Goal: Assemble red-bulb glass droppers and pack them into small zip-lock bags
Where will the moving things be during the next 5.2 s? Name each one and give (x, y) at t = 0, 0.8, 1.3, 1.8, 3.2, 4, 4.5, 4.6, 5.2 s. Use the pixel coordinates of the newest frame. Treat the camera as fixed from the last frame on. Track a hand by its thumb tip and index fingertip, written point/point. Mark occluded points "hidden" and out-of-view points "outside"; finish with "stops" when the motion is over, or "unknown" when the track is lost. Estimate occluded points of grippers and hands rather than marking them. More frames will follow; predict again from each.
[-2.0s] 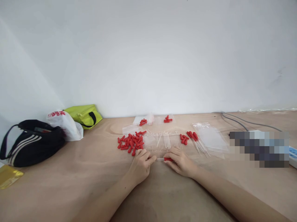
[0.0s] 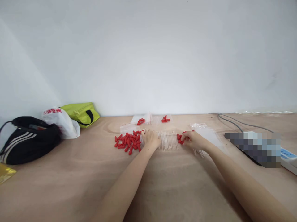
red rubber bulb: (182, 139) (170, 147) (165, 152) (162, 154) (163, 152) (191, 133) hidden hidden hidden
glass dropper tube: (153, 138) (153, 149) (153, 152) (153, 154) (156, 153) (196, 145) hidden hidden hidden
left hand: (158, 136)/(156, 138) (145, 151)/(152, 149) (147, 153)/(152, 153) (147, 154)/(153, 154) (152, 155)/(156, 150) (150, 155)/(152, 149) (157, 145)/(157, 142) (159, 143)/(158, 142) (162, 137)/(160, 138)
right hand: (185, 143)/(183, 143) (165, 148)/(168, 150) (163, 153)/(159, 150) (161, 156)/(156, 154) (162, 152)/(162, 153) (190, 128)/(188, 128) (182, 142)/(181, 143) stops

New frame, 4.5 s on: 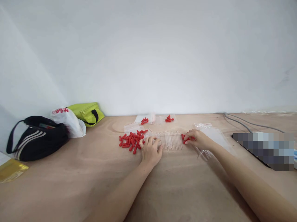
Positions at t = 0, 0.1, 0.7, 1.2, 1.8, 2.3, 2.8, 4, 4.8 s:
red rubber bulb: (184, 138) (184, 138) (184, 138) (180, 139) (166, 154) (167, 157) (168, 159) (197, 129) hidden
glass dropper tube: hidden hidden (159, 139) (161, 143) (155, 153) (158, 158) (158, 159) (202, 143) hidden
left hand: (161, 145)/(161, 142) (163, 142)/(162, 141) (166, 137)/(163, 137) (158, 143)/(159, 145) (150, 153)/(153, 155) (150, 158)/(158, 157) (152, 159)/(160, 158) (159, 161)/(162, 155) (155, 142)/(155, 142)
right hand: (186, 142)/(185, 143) (187, 144)/(185, 144) (186, 142)/(184, 143) (178, 137)/(180, 139) (165, 157)/(162, 156) (165, 159)/(162, 159) (165, 161)/(163, 163) (196, 129)/(197, 128) (188, 134)/(188, 136)

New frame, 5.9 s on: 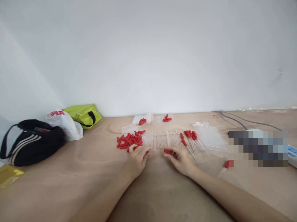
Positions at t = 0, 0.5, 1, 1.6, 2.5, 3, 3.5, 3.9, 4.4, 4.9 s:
red rubber bulb: (168, 152) (165, 156) (166, 157) (166, 161) (194, 124) (193, 134) hidden hidden hidden hidden
glass dropper tube: (152, 150) (156, 155) (158, 157) (159, 160) (186, 130) (200, 144) hidden hidden hidden hidden
red rubber bulb: (181, 135) (181, 135) (181, 135) (181, 135) (181, 135) (181, 135) (183, 134) (184, 130) (181, 131) (165, 155)
glass dropper tube: hidden hidden hidden hidden hidden hidden hidden hidden (158, 139) (155, 155)
left hand: (149, 152)/(151, 152) (153, 155)/(157, 156) (154, 158)/(159, 159) (154, 160)/(161, 161) (154, 153)/(154, 146) (154, 154)/(155, 148) (158, 143)/(157, 143) (170, 138)/(165, 138) (165, 135)/(163, 135) (149, 156)/(153, 157)
right hand: (166, 154)/(163, 150) (164, 157)/(158, 155) (164, 159)/(161, 160) (163, 162)/(159, 163) (193, 120)/(190, 118) (192, 130)/(191, 128) (183, 136)/(186, 139) (184, 132)/(185, 136) (180, 133)/(178, 130) (164, 157)/(162, 158)

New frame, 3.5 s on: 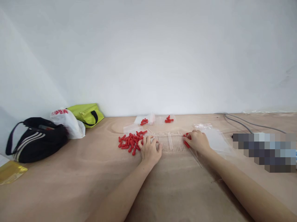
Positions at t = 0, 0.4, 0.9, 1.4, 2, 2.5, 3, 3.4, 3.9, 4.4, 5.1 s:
red rubber bulb: (186, 136) (187, 132) (184, 132) (167, 156) (166, 158) (168, 162) (167, 163) (187, 129) (190, 134) (187, 135) hidden
glass dropper tube: hidden hidden (159, 139) (156, 156) (158, 159) (159, 161) (160, 162) (177, 139) (197, 147) (194, 148) hidden
red-bulb glass dropper: (230, 176) (230, 176) (230, 176) (230, 176) (230, 176) (230, 176) (230, 176) (230, 176) (230, 176) (231, 181) (196, 144)
left hand: (160, 144)/(158, 144) (172, 139)/(167, 138) (167, 136)/(165, 136) (151, 157)/(155, 157) (151, 159)/(159, 159) (151, 161)/(160, 161) (155, 162)/(162, 163) (158, 161)/(160, 149) (159, 161)/(161, 155) (158, 161)/(160, 157) (156, 160)/(158, 158)
right hand: (186, 137)/(188, 141) (187, 134)/(188, 137) (183, 134)/(180, 131) (166, 159)/(164, 159) (166, 160)/(161, 160) (165, 164)/(163, 167) (164, 165)/(163, 166) (184, 130)/(182, 125) (186, 133)/(188, 128) (228, 191)/(223, 185) (196, 144)/(192, 147)

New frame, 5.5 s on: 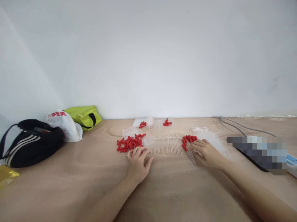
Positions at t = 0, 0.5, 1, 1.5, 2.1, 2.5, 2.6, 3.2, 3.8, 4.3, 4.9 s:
red rubber bulb: (143, 135) (142, 136) (144, 131) (153, 160) (152, 160) (153, 160) (153, 161) (155, 166) (156, 168) (175, 136) (184, 139)
glass dropper tube: hidden hidden (183, 145) (181, 145) (166, 159) (162, 162) (162, 162) (164, 166) (164, 168) (184, 144) (185, 151)
left hand: (150, 157)/(151, 153) (142, 135)/(142, 134) (146, 131)/(146, 131) (154, 161)/(154, 161) (154, 161)/(155, 160) (155, 161)/(157, 161) (155, 162)/(157, 162) (157, 164)/(157, 168) (158, 167)/(158, 170) (148, 155)/(148, 149) (145, 153)/(143, 150)
right hand: (196, 153)/(190, 154) (189, 148)/(189, 148) (182, 143)/(184, 146) (183, 144)/(182, 146) (172, 165)/(165, 160) (168, 165)/(160, 162) (169, 165)/(160, 162) (169, 164)/(161, 162) (166, 165)/(163, 170) (183, 143)/(182, 145) (187, 143)/(187, 146)

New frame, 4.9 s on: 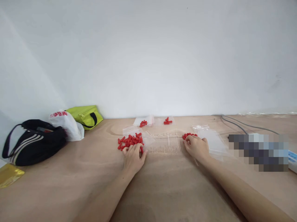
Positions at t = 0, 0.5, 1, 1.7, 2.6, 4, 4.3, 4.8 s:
red rubber bulb: (141, 150) (148, 150) (151, 157) (154, 158) (164, 168) (158, 166) (158, 167) (185, 131)
glass dropper tube: hidden (178, 143) (178, 142) (165, 158) (170, 170) (166, 166) (166, 166) (193, 140)
left hand: (145, 151)/(143, 149) (145, 153)/(150, 147) (152, 158)/(153, 159) (154, 160)/(156, 157) (163, 167)/(164, 168) (160, 167)/(161, 168) (160, 167)/(162, 169) (150, 155)/(150, 148)
right hand: (187, 141)/(187, 144) (183, 142)/(181, 140) (179, 138)/(177, 136) (171, 160)/(166, 160) (169, 167)/(168, 171) (170, 164)/(168, 169) (168, 165)/(167, 170) (190, 137)/(189, 137)

